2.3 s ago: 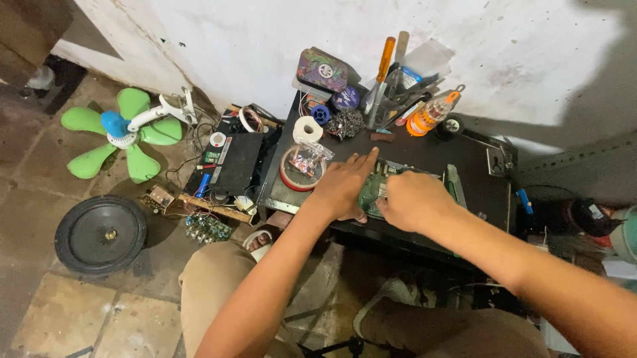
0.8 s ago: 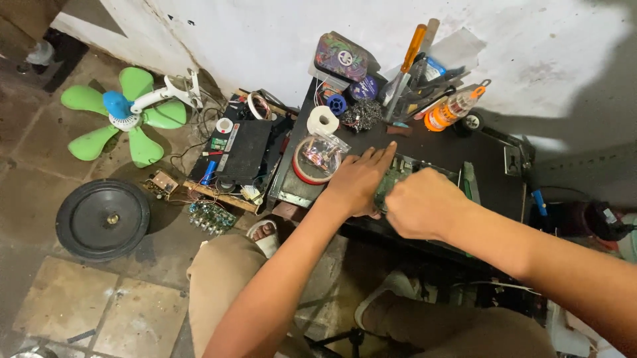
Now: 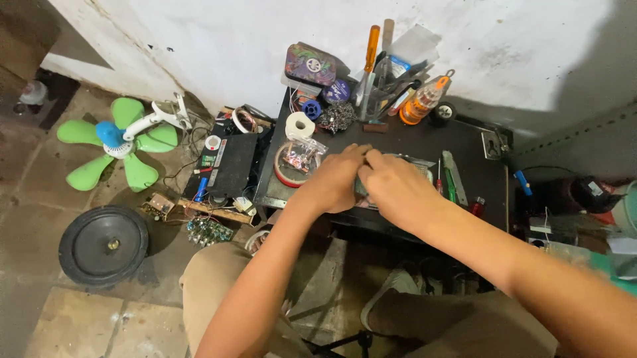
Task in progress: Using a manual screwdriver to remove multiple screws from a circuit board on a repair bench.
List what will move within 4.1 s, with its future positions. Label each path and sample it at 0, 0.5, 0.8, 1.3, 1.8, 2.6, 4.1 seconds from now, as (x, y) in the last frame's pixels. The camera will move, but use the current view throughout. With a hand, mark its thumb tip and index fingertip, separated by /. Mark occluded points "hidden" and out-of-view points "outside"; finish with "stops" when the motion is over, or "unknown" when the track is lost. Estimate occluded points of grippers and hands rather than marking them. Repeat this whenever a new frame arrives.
left hand: (361, 204)/(371, 148) (376, 197)/(389, 185) (372, 198)/(375, 186) (377, 196)/(375, 186) (380, 195)/(389, 191) (371, 193)/(375, 189) (356, 211)/(367, 137)
right hand: (374, 187)/(371, 179) (380, 187)/(390, 185) (379, 193)/(384, 193) (383, 188)/(389, 196) (385, 185)/(394, 187) (371, 189)/(376, 177) (372, 187)/(381, 191)

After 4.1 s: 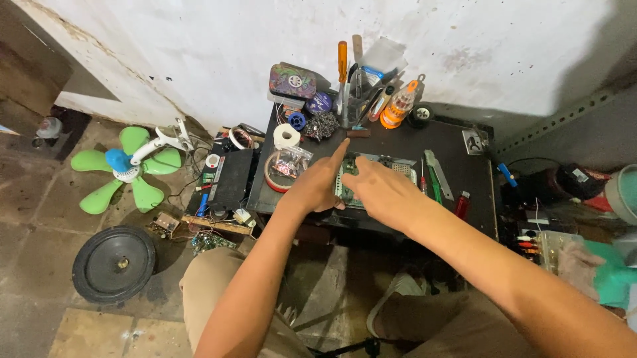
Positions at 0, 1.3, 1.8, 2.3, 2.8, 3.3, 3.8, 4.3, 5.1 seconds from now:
left hand: (340, 211)/(345, 142) (343, 210)/(350, 149) (340, 192)/(348, 142) (339, 196)/(347, 142) (339, 195)/(345, 142) (337, 196)/(345, 142) (338, 195)/(345, 141) (336, 195)/(339, 184) (350, 200)/(343, 195)

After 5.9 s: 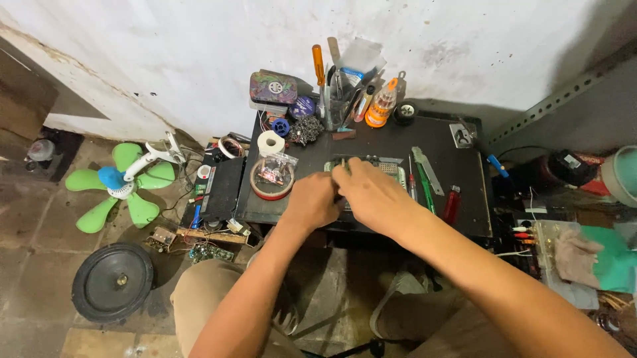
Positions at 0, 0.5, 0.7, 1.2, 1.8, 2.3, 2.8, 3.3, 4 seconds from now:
yellow and black screwdriver: hidden hidden hidden (472, 150) (451, 147) (455, 144) (476, 143) (479, 143) (434, 171)
left hand: (338, 202)/(332, 198) (336, 201)/(333, 198) (337, 204)/(331, 202) (338, 203)/(333, 201) (341, 204)/(335, 204) (346, 198)/(339, 202) (416, 117)/(410, 120) (409, 117)/(403, 120) (382, 174)/(384, 167)
right hand: (339, 187)/(347, 185) (345, 187)/(347, 186) (357, 187)/(350, 180) (484, 146)/(483, 147) (468, 140)/(463, 148) (472, 138)/(469, 147) (496, 138)/(490, 148) (501, 138)/(491, 146) (432, 167)/(431, 168)

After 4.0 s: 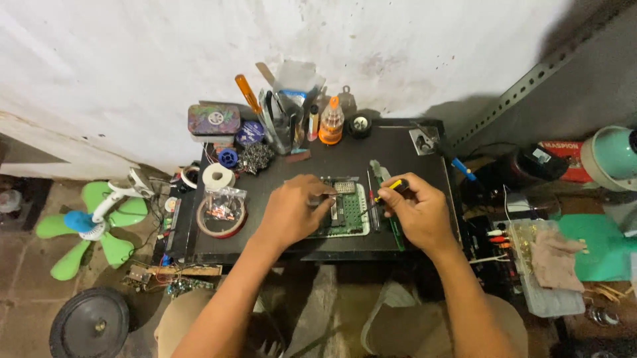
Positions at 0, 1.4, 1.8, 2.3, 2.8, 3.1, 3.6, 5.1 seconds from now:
yellow and black screwdriver: (384, 193) (358, 216) (357, 213) (353, 208) (353, 206) (356, 203) (357, 208) (358, 210)
left hand: (330, 203)/(332, 194) (343, 225)/(352, 208) (356, 220)/(364, 205) (361, 215)/(363, 206) (358, 216)/(359, 213) (356, 220)/(358, 216) (358, 218)/(361, 215) (363, 220)/(370, 214)
right hand: (381, 189)/(382, 189) (355, 220)/(354, 211) (352, 218)/(353, 209) (349, 211)/(360, 197) (348, 212)/(354, 190) (345, 205)/(360, 198) (351, 212)/(352, 193) (351, 213)/(355, 202)

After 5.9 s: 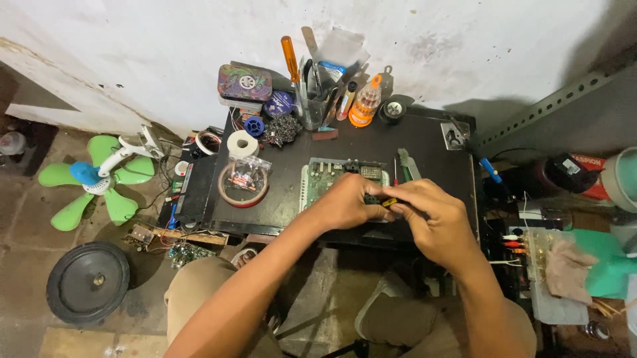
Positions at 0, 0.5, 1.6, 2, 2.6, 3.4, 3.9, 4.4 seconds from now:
yellow and black screwdriver: (387, 203) (388, 203) (385, 201) (382, 200) (391, 199) (400, 199) (416, 197) (417, 196)
left hand: (393, 217)/(399, 200) (390, 217)/(392, 204) (391, 212)/(402, 200) (391, 214)/(395, 211) (394, 214)/(390, 197) (390, 213)/(401, 196) (369, 217)/(383, 200) (368, 209)/(377, 201)
right hand: (393, 201)/(384, 190) (392, 204)/(382, 189) (391, 199)/(380, 193) (384, 199)/(376, 194) (383, 206)/(388, 180) (393, 199)/(390, 182) (415, 192)/(416, 180) (417, 191)/(419, 179)

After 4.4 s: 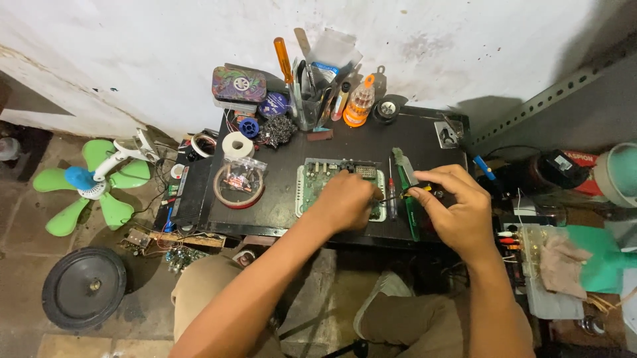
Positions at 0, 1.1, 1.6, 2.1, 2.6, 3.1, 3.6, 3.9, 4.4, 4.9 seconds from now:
yellow and black screwdriver: (412, 192) (411, 194) (398, 196) (381, 198) (383, 200) (394, 198) (380, 197) (377, 200) (393, 195) (449, 175)
left hand: (365, 207)/(373, 198) (362, 197)/(377, 187) (356, 187)/(369, 173) (358, 202)/(370, 196) (358, 207)/(371, 198) (360, 202)/(373, 186) (365, 206)/(366, 196) (368, 201)/(372, 188) (364, 196)/(378, 179) (369, 191)/(382, 167)
right hand: (412, 187)/(414, 175) (405, 193)/(408, 180) (396, 196)/(397, 181) (387, 202)/(375, 188) (385, 205)/(379, 197) (390, 201)/(394, 193) (377, 212)/(376, 192) (380, 207)/(376, 205) (391, 197)/(391, 197) (455, 171)/(476, 148)

